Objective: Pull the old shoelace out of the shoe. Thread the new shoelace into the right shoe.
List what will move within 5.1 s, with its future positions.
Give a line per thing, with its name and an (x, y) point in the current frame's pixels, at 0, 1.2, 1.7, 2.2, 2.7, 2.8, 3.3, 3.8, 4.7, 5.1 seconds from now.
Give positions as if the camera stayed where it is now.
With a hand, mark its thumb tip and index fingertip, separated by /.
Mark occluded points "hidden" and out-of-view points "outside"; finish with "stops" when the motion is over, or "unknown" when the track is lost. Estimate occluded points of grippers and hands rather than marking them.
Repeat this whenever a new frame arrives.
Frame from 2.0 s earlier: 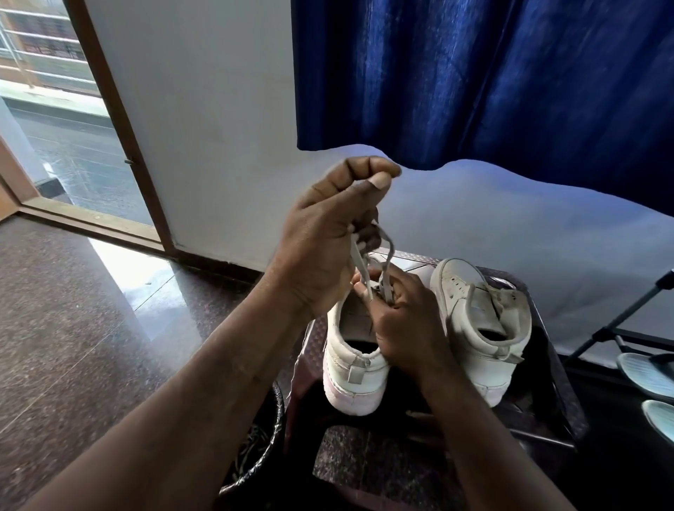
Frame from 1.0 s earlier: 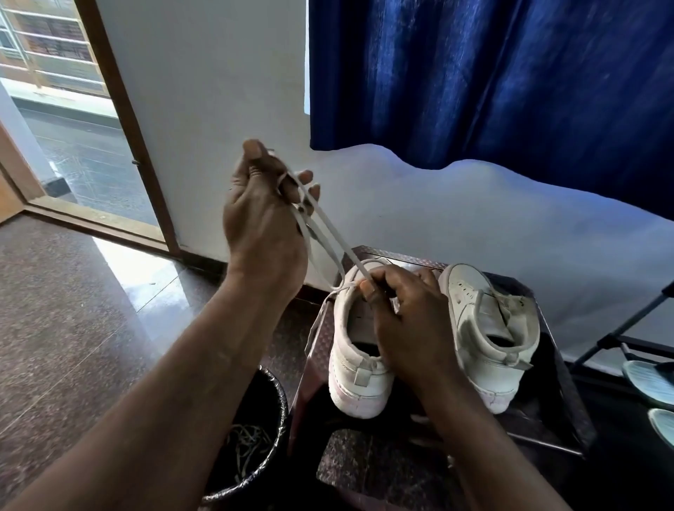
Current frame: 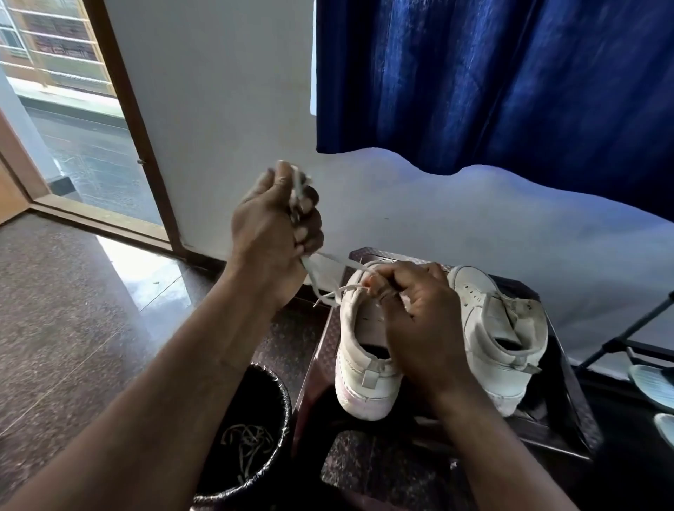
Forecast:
white sneaker: (369, 342) (374, 337) (364, 353) (388, 328) (388, 328) (388, 328) (388, 328) (388, 328) (388, 328) (378, 339)
white sneaker: (500, 337) (500, 337) (500, 337) (500, 337) (500, 337) (500, 337) (500, 337) (500, 337) (500, 337) (528, 324)
white shoelace: (311, 248) (358, 216) (334, 258) (235, 261) (124, 279) (124, 270) (157, 305) (185, 364) (190, 476) hidden
left hand: (289, 171)/(305, 182) (336, 179)/(349, 213) (316, 169)/(311, 199) (243, 169)/(257, 182) (180, 207)/(185, 235) (175, 227)/(193, 232) (190, 299)/(193, 283) (193, 340)/(190, 350) (279, 283)/(291, 278) (367, 306)/(366, 292)
right hand: (374, 275)/(368, 277) (404, 253)/(397, 265) (338, 289)/(341, 293) (297, 269)/(287, 289) (208, 258)/(199, 257) (194, 266)/(198, 259) (169, 320)/(163, 313) (195, 345)/(195, 347) (283, 307)/(284, 266) (414, 308)/(424, 295)

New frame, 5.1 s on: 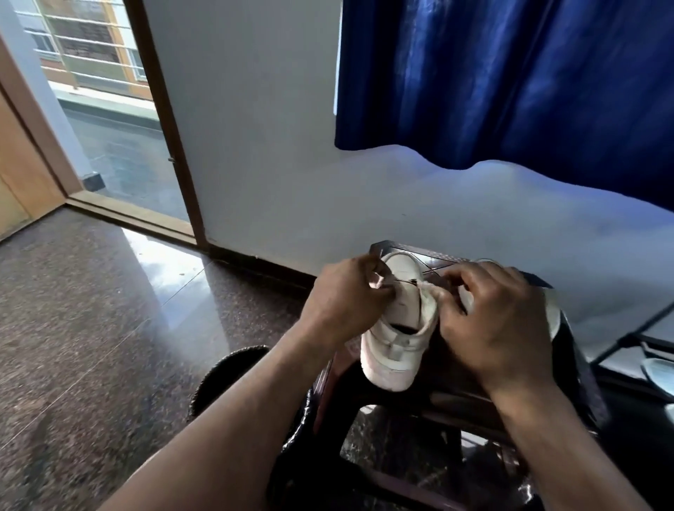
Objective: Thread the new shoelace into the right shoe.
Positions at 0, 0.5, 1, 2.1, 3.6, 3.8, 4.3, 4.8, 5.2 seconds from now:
white sneaker: (400, 321) (400, 309) (402, 304) (403, 290) stops
white sneaker: (542, 311) (501, 302) (514, 333) (524, 348) (520, 370) (516, 369) stops
black shoelace: hidden hidden hidden (589, 398) (549, 325) (546, 323) (538, 321) (536, 324) (524, 304)
left hand: (393, 287)/(391, 277) (391, 265)/(400, 250) (402, 255)/(411, 243) (506, 301)/(521, 303) (536, 318)/(540, 324) (531, 321)/(536, 323) (530, 319)/(536, 317) (523, 318)/(529, 321) (507, 308)/(521, 314)
right hand: (436, 290)/(445, 278) (484, 333)/(490, 308) (569, 311)/(576, 301) (583, 393)/(598, 401) (551, 330)/(552, 326) (550, 330)/(552, 327) (539, 326)/(551, 323) (537, 324)/(543, 324) (535, 309)/(535, 303)

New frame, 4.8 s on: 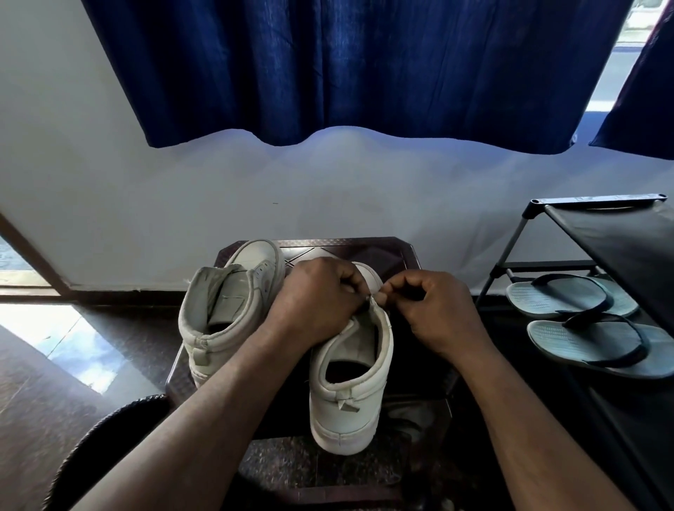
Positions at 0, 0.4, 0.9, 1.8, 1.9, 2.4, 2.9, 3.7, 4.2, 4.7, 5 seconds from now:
white sneaker: (351, 363) (351, 363) (354, 359) (347, 356) (349, 356) (339, 357) stops
black shoelace: (375, 297) (357, 280) (352, 273) (381, 262) (383, 262) (349, 269) (420, 223) (337, 290) (336, 290) stops
left hand: (361, 295)/(365, 297) (347, 288)/(358, 292) (345, 258)/(344, 266) (317, 314)/(327, 303) (320, 316)/(332, 301) (316, 304)/(324, 294) (315, 303)/(322, 297) (308, 285)/(315, 292) (308, 283)/(316, 293) (310, 278)/(326, 281) (311, 277)/(317, 278)
right hand: (376, 297)/(380, 295) (363, 284)/(364, 277) (361, 281)/(359, 279) (385, 255)/(381, 261) (389, 250)/(383, 254) (348, 275)/(345, 265) (486, 140)/(490, 132) (342, 289)/(335, 286) (340, 292)/(332, 289) (333, 294)/(340, 281) (332, 293)/(338, 280)

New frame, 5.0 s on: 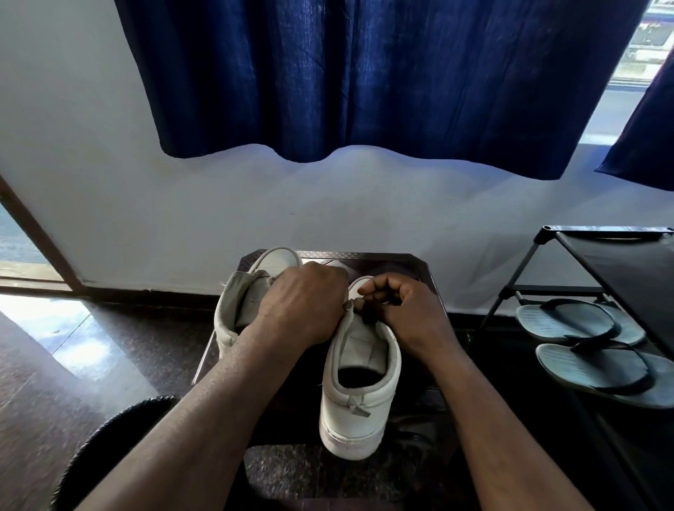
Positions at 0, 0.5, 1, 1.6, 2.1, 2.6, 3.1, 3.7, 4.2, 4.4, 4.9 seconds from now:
white sneaker: (360, 369) (360, 369) (359, 368) (361, 367) (341, 361) stops
black shoelace: (355, 300) (327, 275) (366, 311) (366, 309) (326, 289) (350, 303) (319, 284) (312, 280) (348, 303) (354, 304) (374, 312)
left hand: (336, 290)/(340, 291) (284, 260)/(304, 248) (342, 289)/(345, 289) (347, 291)/(355, 281) (271, 268)/(286, 262) (332, 285)/(330, 286) (265, 239)/(275, 231) (255, 243)/(262, 237) (333, 283)/(321, 287) (333, 281)/(323, 284) (326, 282)/(318, 285)
right hand: (354, 306)/(361, 294) (355, 299)/(361, 300) (372, 298)/(370, 302) (385, 305)/(379, 299) (376, 319)/(364, 305) (364, 295)/(365, 305) (362, 302)/(365, 306) (362, 302)/(365, 309) (364, 303)/(365, 308) (389, 298)/(383, 291) (387, 327)/(391, 333)

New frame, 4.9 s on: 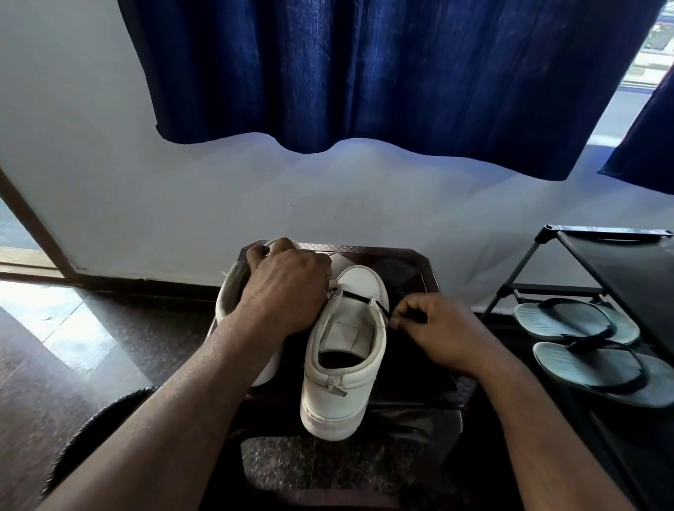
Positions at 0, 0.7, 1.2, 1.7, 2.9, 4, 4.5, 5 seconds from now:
black shoelace: (377, 306) (466, 276) (461, 307) (352, 291) (355, 294) (315, 248) outside hidden
left hand: (330, 275)/(321, 277) (331, 276)/(318, 279) (327, 271)/(319, 275) (332, 200)/(344, 201) (331, 280)/(334, 281) (288, 13)/(329, 2) unknown
right hand: (389, 321)/(393, 328) outside (506, 257)/(495, 258) (428, 198)/(435, 195) (362, 284)/(367, 275) (434, 156)/(417, 144) unknown

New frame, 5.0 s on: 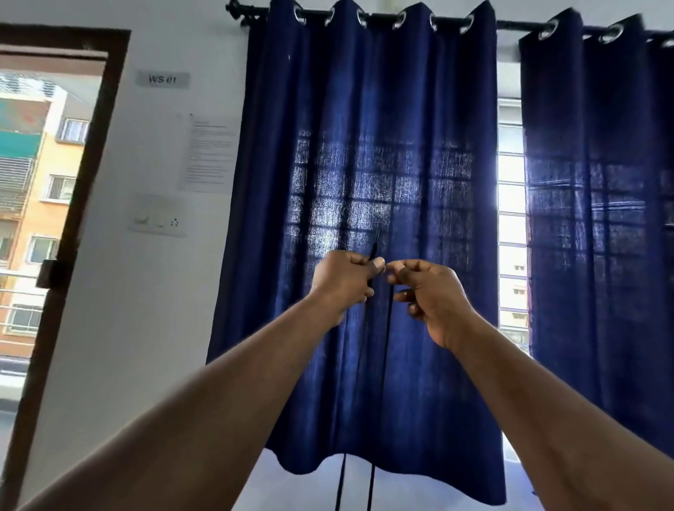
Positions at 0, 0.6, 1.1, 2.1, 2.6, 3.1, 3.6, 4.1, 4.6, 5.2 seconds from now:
black shoelace: (366, 379) (374, 383) outside outside outside outside outside outside (406, 389) (345, 390)
left hand: (384, 260)/(377, 272) (366, 275)/(373, 279) outside outside outside outside outside (320, 505)/(324, 495) (345, 302)/(348, 299) (332, 272)/(344, 267)
right hand: (396, 269)/(389, 270) (392, 272)/(388, 275) outside outside outside outside outside (400, 484)/(396, 475) (388, 291)/(396, 279) (367, 264)/(366, 258)

